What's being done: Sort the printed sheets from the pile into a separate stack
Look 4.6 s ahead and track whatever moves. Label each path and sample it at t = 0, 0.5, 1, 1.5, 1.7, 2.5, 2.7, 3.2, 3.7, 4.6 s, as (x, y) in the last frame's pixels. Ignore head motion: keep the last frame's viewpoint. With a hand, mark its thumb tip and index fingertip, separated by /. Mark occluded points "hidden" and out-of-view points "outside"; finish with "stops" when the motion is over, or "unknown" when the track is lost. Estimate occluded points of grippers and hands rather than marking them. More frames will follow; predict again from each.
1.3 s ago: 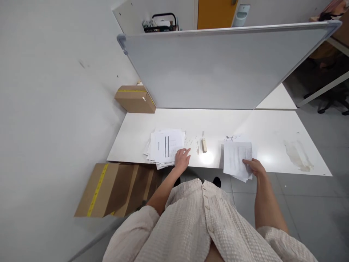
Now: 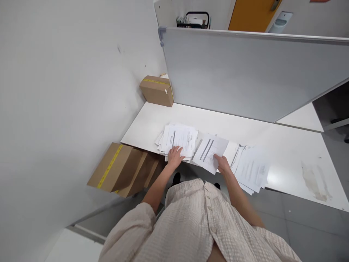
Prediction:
printed form with dark header bar: (179, 140) (179, 140) (198, 152) (205, 153) (210, 155) (212, 153) (212, 153) (218, 155) (215, 163) (236, 172)
left hand: (184, 156)/(183, 149) (180, 151)/(181, 151) (203, 167)/(206, 167) (196, 152)/(196, 147) (200, 151)/(201, 150) (202, 150)/(203, 151) (203, 151)/(203, 150) (204, 151)/(208, 153) (201, 154)/(205, 154) (209, 159)/(210, 157)
right hand: (214, 154)/(213, 154) (214, 156)/(213, 156) (210, 150)/(204, 152) (213, 159)/(211, 157) (215, 158)/(214, 156) (217, 157)/(216, 155) (217, 157)/(216, 155) (230, 161)/(234, 153) (227, 170)/(222, 163) (237, 184)/(237, 184)

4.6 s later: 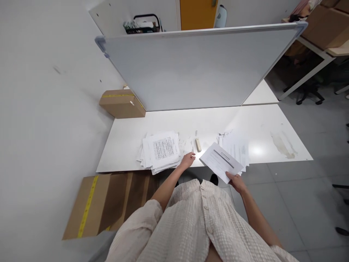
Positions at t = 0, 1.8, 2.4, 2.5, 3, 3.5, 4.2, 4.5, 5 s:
printed form with dark header bar: (221, 162) (236, 150) stops
sheet with dense printed text: (163, 148) (163, 148) (169, 149) (170, 151) (192, 152) (191, 153) (189, 143) hidden hidden
printed cover sheet with round logo: hidden hidden (148, 151) (148, 151) (148, 151) (155, 153) (165, 163) (174, 157) (184, 159)
left hand: (194, 158)/(196, 155) (174, 162)/(172, 154) (163, 157)/(165, 158) (168, 160)/(170, 159) (171, 161)/(170, 156) (167, 160)/(170, 160) (186, 169)/(189, 169) (188, 166)/(186, 159) (183, 155)/(185, 152)

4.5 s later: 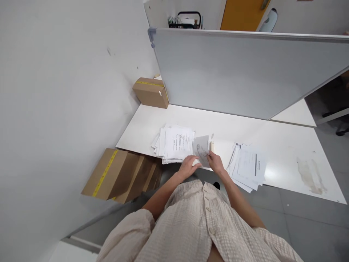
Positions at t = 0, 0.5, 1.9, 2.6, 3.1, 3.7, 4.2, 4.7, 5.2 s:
printed cover sheet with round logo: (201, 151) (205, 156) (216, 154) (224, 157) (228, 170) (224, 167) (222, 167) (256, 165) (251, 166)
left hand: (200, 164)/(200, 158) (196, 153)/(199, 151) (199, 144)/(199, 145) (208, 158)/(205, 153) (208, 157)/(210, 150) (208, 156)/(212, 151) (208, 158)/(212, 151) (194, 156)/(196, 152) (185, 159)/(185, 151)
right hand: (207, 156)/(206, 155) (211, 161)/(211, 159) (221, 155)/(217, 153) (230, 161)/(228, 159) (232, 170)/(231, 171) (228, 168)/(228, 168) (226, 168)/(227, 168) (262, 167)/(268, 168) (205, 159)/(204, 156)

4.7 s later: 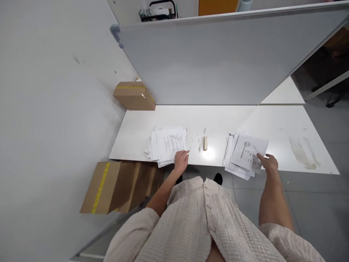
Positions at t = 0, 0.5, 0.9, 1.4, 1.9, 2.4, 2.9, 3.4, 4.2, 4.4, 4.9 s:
printed text sheet: (172, 143) (172, 143) (172, 143) (171, 145) (193, 149) (200, 150) (198, 152) (197, 151) (195, 144) (198, 145) hidden
printed text sheet: hidden hidden hidden hidden (170, 145) (170, 145) (170, 146) (169, 146) (181, 155) (184, 154) (200, 150)
left hand: (188, 155)/(189, 150) (180, 159)/(179, 152) (179, 160)/(178, 151) (176, 159)/(175, 152) (183, 165)/(184, 160) (179, 160)/(177, 152) (176, 160)/(177, 155) (172, 153)/(170, 157) (189, 163)/(190, 165) (183, 161)/(183, 160) (186, 153)/(187, 150)
right hand: (256, 154)/(262, 154) (199, 156)/(198, 153) (185, 158)/(184, 155) (178, 155)/(182, 158) (197, 151)/(196, 150) (205, 153)/(204, 151) (203, 154)/(202, 152) (202, 153)/(201, 152) (190, 150)/(187, 152) (191, 154)/(190, 151) (206, 154)/(204, 152)

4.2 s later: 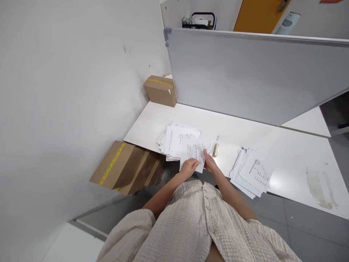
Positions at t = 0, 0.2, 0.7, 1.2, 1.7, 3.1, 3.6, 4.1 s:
printed text sheet: (193, 154) (196, 154) (214, 154) (215, 158) (217, 157) (218, 157) (216, 154) (222, 153)
left hand: (200, 163)/(200, 166) (194, 160)/(194, 159) (200, 152)/(200, 150) (205, 153)/(207, 151) (206, 151)/(205, 153) (207, 153)/(208, 153) (208, 147)/(206, 149) unknown
right hand: (202, 152)/(198, 153) (202, 156)/(202, 152) (218, 159)/(215, 157) (219, 161)/(218, 159) (219, 160)/(218, 158) (220, 161)/(219, 159) (224, 160)/(222, 158) (230, 160)/(230, 156)

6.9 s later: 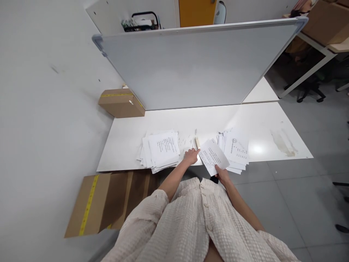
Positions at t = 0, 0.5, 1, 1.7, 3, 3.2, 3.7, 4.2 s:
printed text sheet: (213, 156) (237, 150) (230, 148) stops
printed text sheet: (164, 146) (164, 146) (164, 146) (164, 149) (193, 155) (190, 154) (193, 156) hidden
printed text sheet: hidden hidden hidden hidden (164, 148) (163, 148) (181, 154) (187, 155)
left hand: (194, 156)/(200, 149) (189, 158)/(192, 154) (174, 162)/(173, 156) (172, 158)/(169, 162) (168, 160)/(170, 160) (166, 159)/(166, 161) (189, 169)/(192, 167) (184, 157)/(177, 147)
right hand: (215, 164)/(216, 165) (236, 159)/(237, 159) (208, 163)/(208, 167) (185, 160)/(187, 163) (195, 153)/(196, 149) (195, 150)/(195, 151) (190, 149)/(187, 150) (197, 156)/(194, 154)

